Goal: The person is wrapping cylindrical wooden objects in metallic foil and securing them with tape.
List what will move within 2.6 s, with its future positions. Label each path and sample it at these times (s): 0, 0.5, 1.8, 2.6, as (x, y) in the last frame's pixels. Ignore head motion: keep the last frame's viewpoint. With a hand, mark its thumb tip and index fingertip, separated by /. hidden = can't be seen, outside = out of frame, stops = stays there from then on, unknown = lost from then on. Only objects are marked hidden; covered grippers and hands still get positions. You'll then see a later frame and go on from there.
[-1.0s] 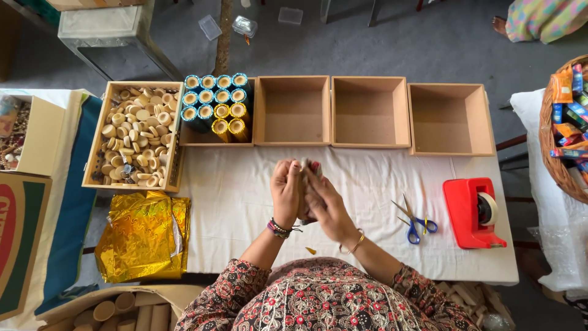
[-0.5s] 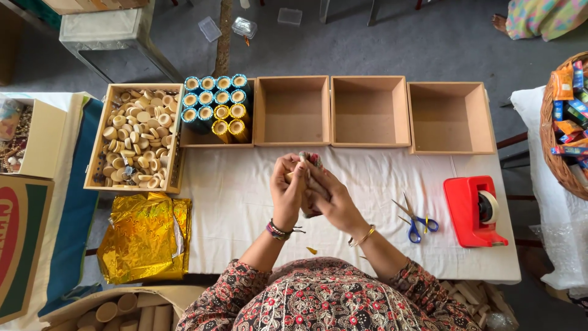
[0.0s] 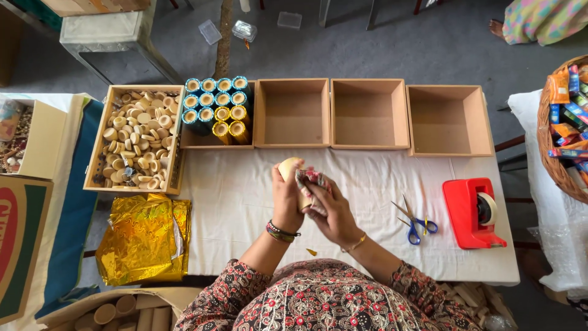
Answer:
tan wooden cylinder: (295, 179) (292, 180) (302, 189) hidden
red and grey patterned cloth: (313, 184) (308, 180) (316, 202) (292, 186)
left hand: (296, 163)/(292, 161) (286, 173)/(291, 169) (281, 168)/(293, 171) (279, 169)/(290, 177)
right hand: (302, 207)/(310, 178) (299, 191)/(299, 162) (311, 182)/(304, 163) (287, 207)/(285, 182)

